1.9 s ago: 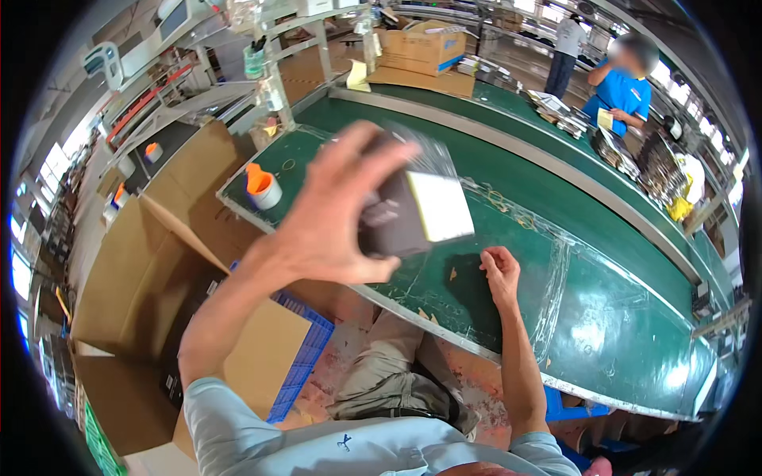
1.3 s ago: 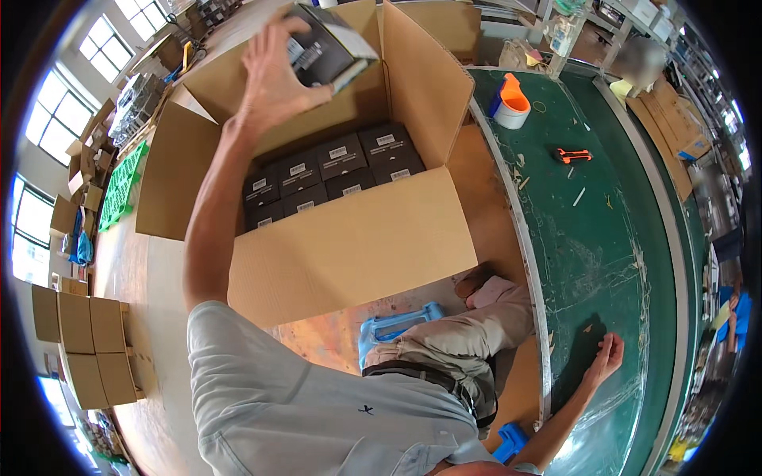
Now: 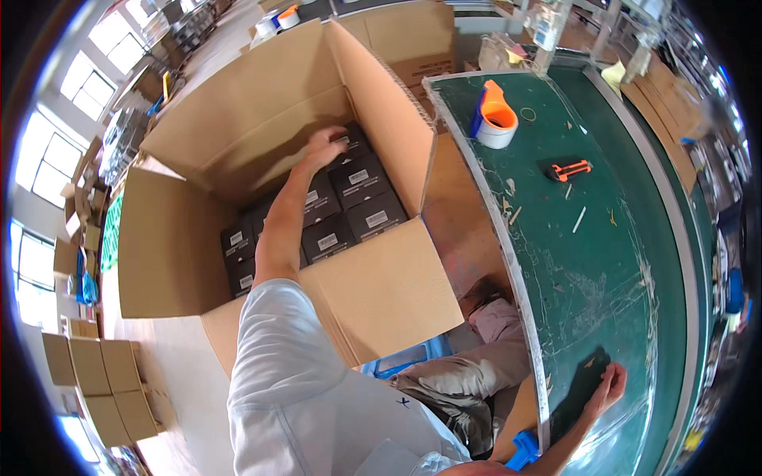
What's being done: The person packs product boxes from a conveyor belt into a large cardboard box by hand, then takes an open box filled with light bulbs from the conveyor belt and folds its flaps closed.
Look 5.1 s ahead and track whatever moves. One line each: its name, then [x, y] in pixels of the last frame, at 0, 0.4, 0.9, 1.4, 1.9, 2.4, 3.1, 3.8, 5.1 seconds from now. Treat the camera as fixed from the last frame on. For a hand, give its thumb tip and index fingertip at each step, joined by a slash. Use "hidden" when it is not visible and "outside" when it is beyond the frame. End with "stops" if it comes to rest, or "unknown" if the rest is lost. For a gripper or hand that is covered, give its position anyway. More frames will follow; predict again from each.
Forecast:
left hand: [345, 150]/[343, 128] [340, 158]/[329, 161] [332, 116]/[334, 115] [637, 472]/outside unknown
right hand: [612, 365]/[609, 366] [614, 363]/[611, 365] [604, 362]/[605, 362] [605, 361]/[604, 361] [603, 360]/[603, 361] [604, 366]/[605, 365] [646, 366]/[646, 364] [651, 351]/[654, 351] [655, 314]/[655, 314]

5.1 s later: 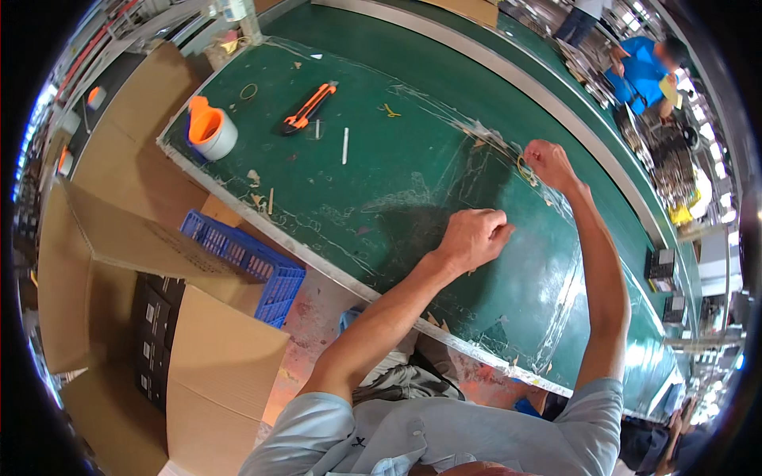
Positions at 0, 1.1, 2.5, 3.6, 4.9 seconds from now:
black product box: [661, 269] [661, 269] [661, 269] [634, 223] hidden
yellow rubber bands: [526, 173] [372, 134] stops
left hand: [510, 227]/[495, 231] [499, 221]/[487, 223] [490, 225]/[477, 229] [497, 239]/[488, 238] unknown
right hand: [527, 158]/[528, 158] [518, 202]/[518, 199] [629, 271]/[642, 273] [639, 230]/[660, 233] [466, 282]/[451, 265]

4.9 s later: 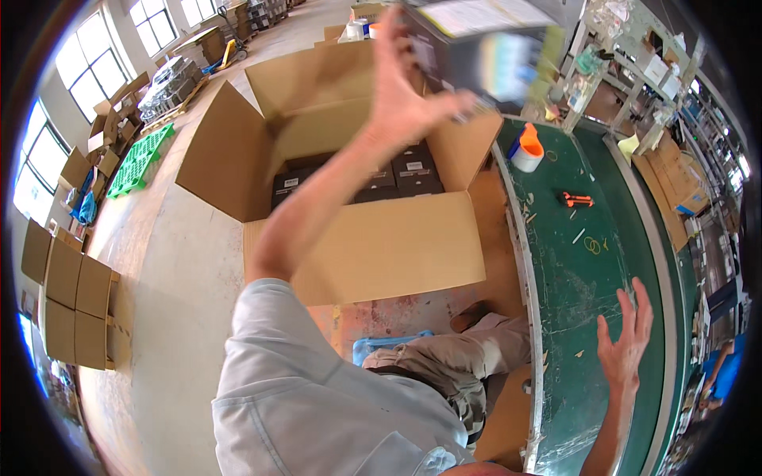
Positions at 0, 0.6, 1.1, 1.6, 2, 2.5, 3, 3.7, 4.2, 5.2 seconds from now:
black product box: [482, 54] [368, 121] [368, 139] stops
black product box: hidden hidden hidden hidden hidden hidden hidden outside [651, 415] [592, 333]
left hand: [478, 106]/[399, 8] [354, 144]/[366, 105] [363, 156]/[367, 130] [360, 144]/[354, 131] [389, 99]/[388, 102] [592, 331]/[593, 330] [534, 395]/[548, 386] [539, 397]/[544, 384] [545, 403]/[556, 385] [560, 343]/[556, 280]
right hand: [608, 320]/[623, 292] [563, 340]/[565, 330] [562, 339]/[564, 331] [563, 338]/[566, 331] [562, 332]/[568, 326] [581, 347]/[586, 345] [629, 457]/[632, 467] outside [650, 426]/[665, 431] [553, 359]/[568, 329]

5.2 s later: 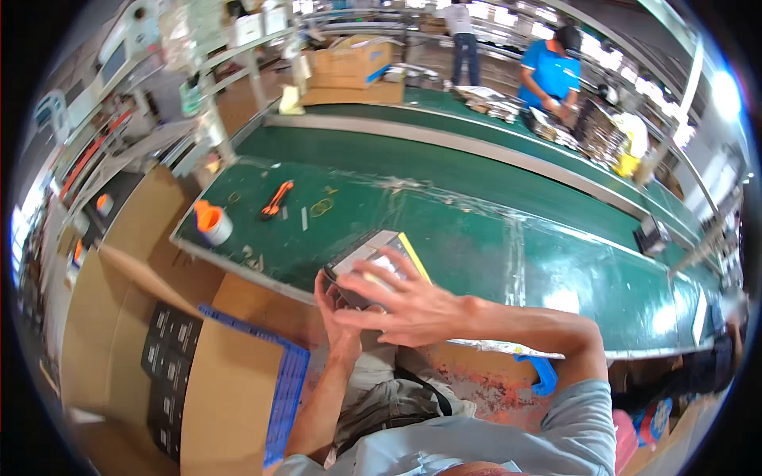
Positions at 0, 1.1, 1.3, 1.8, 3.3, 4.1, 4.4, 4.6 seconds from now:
black product box: [375, 271] [135, 380] [144, 379] [148, 387] [162, 351] hidden hidden hidden
left hand: [373, 304]/[322, 271] [150, 397]/[122, 362] [157, 390]/[134, 359] [154, 382]/[147, 364] [389, 299]/[381, 278] [389, 300]/[396, 283] stops
right hand: [385, 319]/[346, 307] [378, 289]/[371, 284] [374, 289]/[369, 285] [362, 295]/[360, 285] [381, 281]/[372, 270] [372, 284]/[373, 273] stops

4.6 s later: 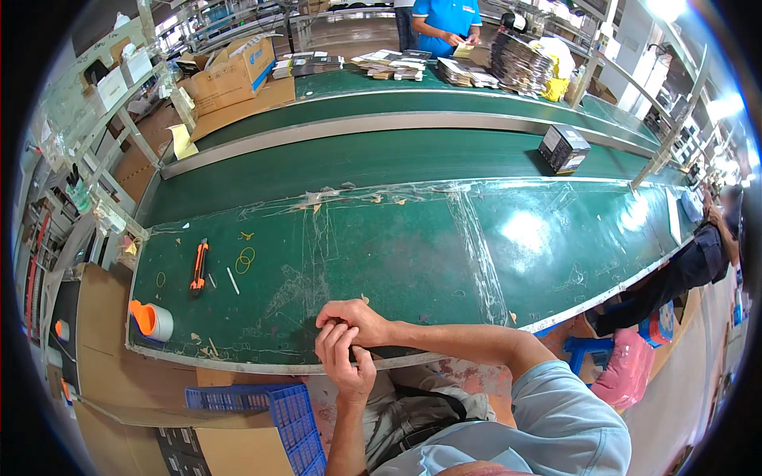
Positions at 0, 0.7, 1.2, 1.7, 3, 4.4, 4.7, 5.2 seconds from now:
black product box: [563, 149] [563, 149] [563, 149] [563, 149] [490, 130] [334, 407] hidden hidden
left hand: [352, 349]/[353, 331] [350, 347]/[353, 331] [360, 346]/[353, 328] [370, 344]/[367, 331] [378, 345]/[372, 331] [385, 399]/[314, 343] [340, 439]/[261, 436] unknown
right hand: [330, 336]/[324, 324] [332, 338]/[323, 325] [371, 278]/[365, 266] [535, 160]/[552, 149] [486, 136]/[507, 113] [405, 377]/[337, 354] [369, 428]/[286, 443] [308, 344]/[284, 332]

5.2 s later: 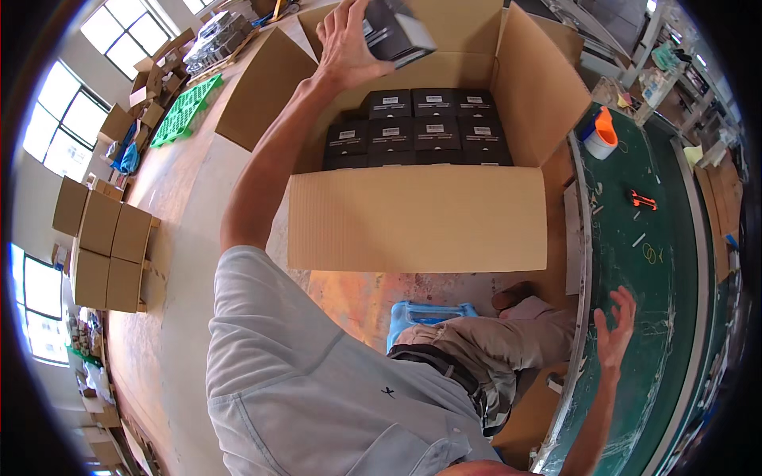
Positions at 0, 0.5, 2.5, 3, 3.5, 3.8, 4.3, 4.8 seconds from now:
black product box: [395, 30] [349, 92] hidden hidden hidden hidden hidden hidden
left hand: [395, 65]/outside [340, 109]/[363, 67] [433, 50]/[460, 45] unknown
right hand: [600, 313]/[613, 294] [585, 317]/[593, 307] [589, 379]/[593, 378] [587, 384]/[590, 384] [589, 390]/[593, 389] [620, 375]/[616, 373] [633, 376]/[621, 376] [623, 363]/[610, 370]

